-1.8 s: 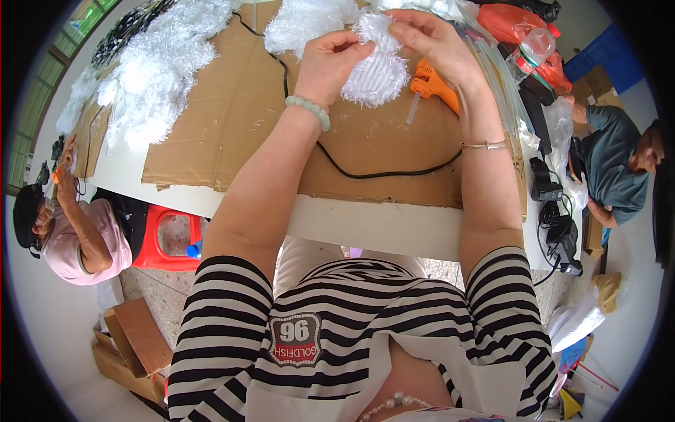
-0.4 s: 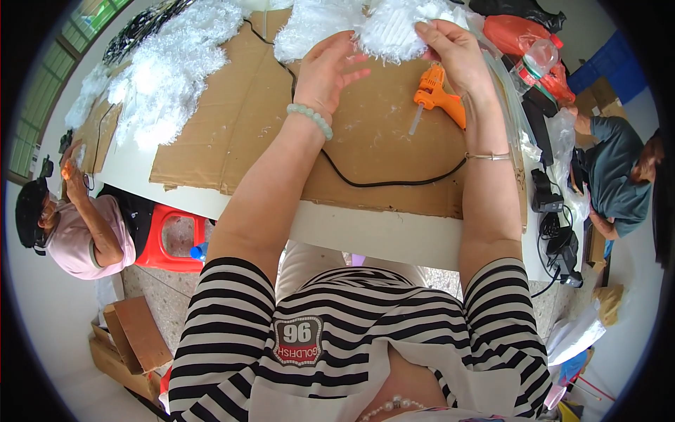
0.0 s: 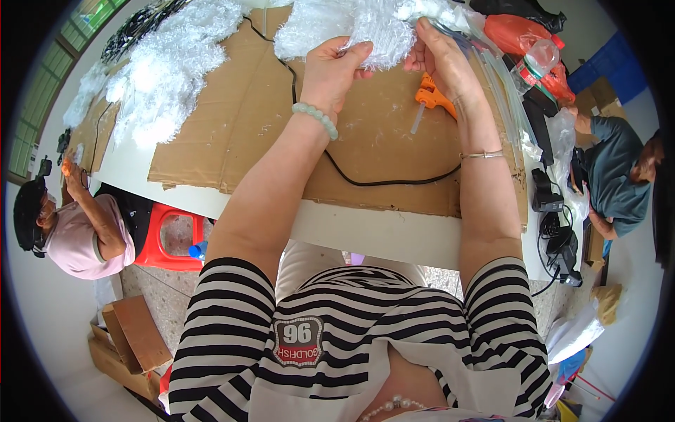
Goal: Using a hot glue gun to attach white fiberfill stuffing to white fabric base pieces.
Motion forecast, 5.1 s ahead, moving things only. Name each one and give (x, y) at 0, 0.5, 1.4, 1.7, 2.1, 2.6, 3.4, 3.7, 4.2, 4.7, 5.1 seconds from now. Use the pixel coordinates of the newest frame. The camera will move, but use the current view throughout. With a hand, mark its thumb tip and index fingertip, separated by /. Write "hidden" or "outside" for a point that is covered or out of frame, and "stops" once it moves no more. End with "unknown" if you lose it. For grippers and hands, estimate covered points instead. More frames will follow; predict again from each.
white fluffy fabric piece: (382, 34) (372, 29) (370, 28) (386, 29) (382, 33) (378, 41) (325, 20) (205, 45) (190, 60) hidden hidden
left hand: (371, 44)/(372, 44) (362, 38)/(364, 37) (357, 36)/(361, 39) (376, 44)/(377, 46) (372, 56)/(370, 52) (360, 47)/(356, 44) (304, 24)/(306, 24) (180, 45)/(183, 43) (171, 64)/(167, 52) (332, 50)/(332, 39) (326, 55)/(325, 46)
right hand: (409, 28)/(398, 41) (396, 46)/(391, 45) (378, 53)/(375, 53) (384, 48)/(382, 46) (379, 51)/(376, 53) (377, 63)/(376, 64) (415, 20)/(402, 21) (421, 22)/(405, 26) (400, 29)/(389, 29) (355, 49)/(345, 41) (350, 57)/(345, 54)

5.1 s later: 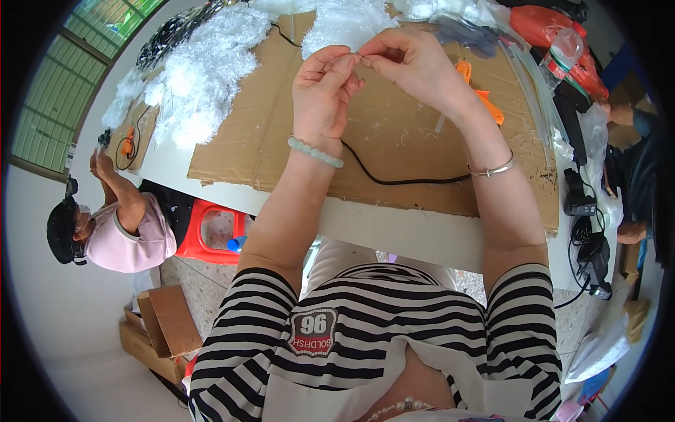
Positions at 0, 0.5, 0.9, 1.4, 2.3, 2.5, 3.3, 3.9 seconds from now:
white fluffy fabric piece: hidden hidden hidden hidden (338, 26) (341, 28) (367, 53) (369, 148)
left hand: (346, 58)/(345, 49) (358, 64)/(356, 58) (326, 57)/(325, 52) (359, 62)/(351, 45) (322, 17)/(316, 7) (329, 17)/(328, 3) (363, 4)/outside (363, 81)/(373, 70)
right hand: (370, 60)/(366, 56) (372, 65)/(376, 61) (424, 21)/(425, 24) (363, 85)/(356, 74) (500, 36)/(494, 29) (499, 34)/(493, 27) (390, 28)/(395, 22) (366, 165)/(348, 125)

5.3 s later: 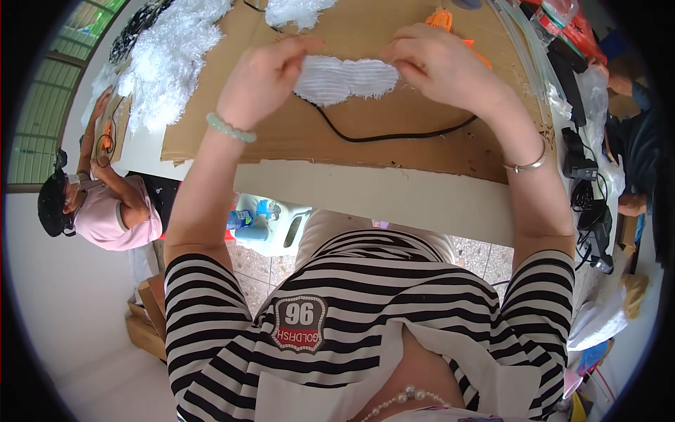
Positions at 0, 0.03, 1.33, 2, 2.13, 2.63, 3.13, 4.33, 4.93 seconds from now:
clear plastic sheet: hidden hidden outside (367, 32) (355, 33) (351, 62) (364, 56) (353, 36) (351, 32)
left hand: (293, 61)/(314, 48) (306, 66)/(325, 54) (320, 54)/(339, 33) (314, 40)/(329, 24) (318, 38)/(330, 24) (320, 36)/(333, 29) (332, 57)/(342, 45) (306, 40)/(313, 19) (304, 35)/(309, 20)
right hand: (404, 60)/(393, 53) (400, 65)/(389, 59) outside (405, 20)/(391, 14) (404, 45)/(382, 31) (388, 52)/(372, 31) (398, 38)/outside (405, 36)/(388, 12) (407, 38)/(389, 22)

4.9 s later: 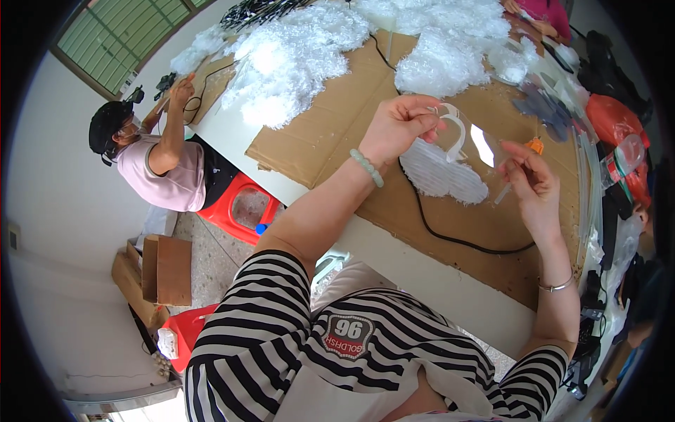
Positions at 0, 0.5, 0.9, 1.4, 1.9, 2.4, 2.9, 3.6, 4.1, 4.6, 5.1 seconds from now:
clear plastic sheet: (471, 137) (462, 132) (463, 135) (467, 143) (473, 154) (452, 171) (446, 172) (439, 168) (436, 169) (436, 164) (444, 170)
left hand: (434, 119)/(442, 107) (408, 98)/(417, 95) (408, 99)/(416, 98) (415, 117)/(428, 110) (423, 133)/(433, 130) (424, 136)/(434, 133) (422, 140)/(428, 132) (422, 200)/(427, 190) (416, 221)/(419, 208) (435, 204)/(446, 183) (440, 207)/(443, 194)
right hand: (510, 163)/(503, 142) (520, 165)/(507, 153) (527, 168)/(517, 170) (528, 157)/(514, 152) (528, 161)/(513, 156) (500, 197)/(485, 187) (494, 198)/(480, 189) (490, 199)/(475, 189) (481, 197)/(471, 192) (479, 195)/(469, 190) (498, 211)/(487, 202)

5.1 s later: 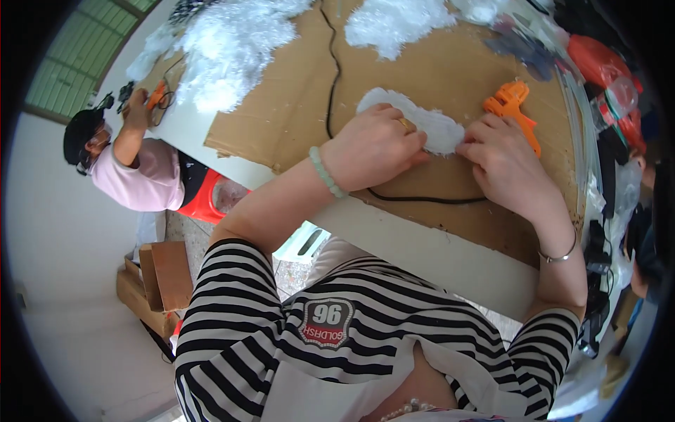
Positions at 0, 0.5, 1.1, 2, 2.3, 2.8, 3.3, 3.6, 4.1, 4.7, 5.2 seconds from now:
orange hot glue gun: (510, 108) (510, 108) (510, 108) (510, 108) (510, 108) (513, 107) (578, 109) (522, 128) (468, 118) (456, 105) (458, 107)
left hand: (416, 163)/(417, 148) (412, 164)/(415, 142) (405, 163)/(414, 140) (403, 138)/(420, 126) (394, 124)/(416, 114) (405, 121)/(412, 119) (409, 134)/(413, 128) (410, 144)/(414, 133) (405, 148)/(409, 140) (407, 153)/(412, 141) (409, 152)/(414, 140)
right hand: (484, 162)/(469, 153) (492, 157)/(476, 145) (487, 160)/(471, 147) (481, 152)/(461, 138) (527, 109)/(510, 91) (518, 132)/(529, 106) (585, 131)/(568, 110) (535, 156)/(510, 131) (476, 137)/(467, 122) (456, 119)/(455, 106) (458, 120)/(461, 119)

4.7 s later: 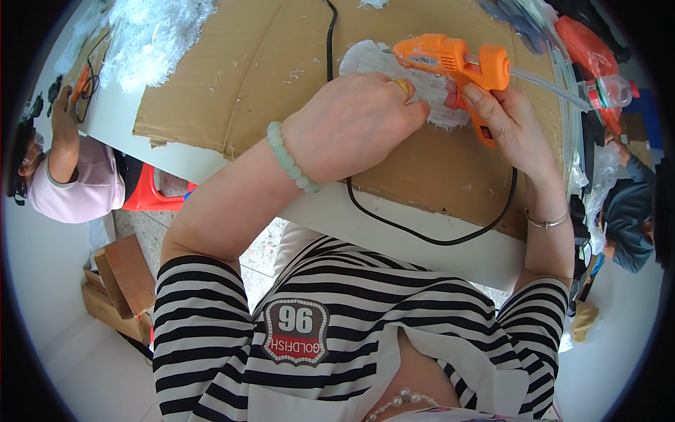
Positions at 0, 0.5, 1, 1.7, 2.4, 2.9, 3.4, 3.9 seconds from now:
clear plastic sheet: (401, 80) (404, 83) (407, 83) (413, 85) stops
orange hot glue gun: (460, 72) (463, 74) (479, 88) (509, 113) (519, 124) (505, 114) stops
left hand: (399, 124)/(407, 110) (403, 124)/(410, 109) (401, 121)/(410, 106) (398, 115)/(389, 115) (398, 119)/(407, 106) (398, 117)/(409, 107) (398, 115)/(392, 113) (403, 117)/(393, 113)
right hand: (464, 91)/(454, 71) (466, 92)/(460, 86) (484, 109)/(481, 111) (510, 140)/(508, 126) (523, 148)/(516, 142) (510, 138)/(509, 133) (508, 137)/(505, 127) (507, 136)/(510, 131)

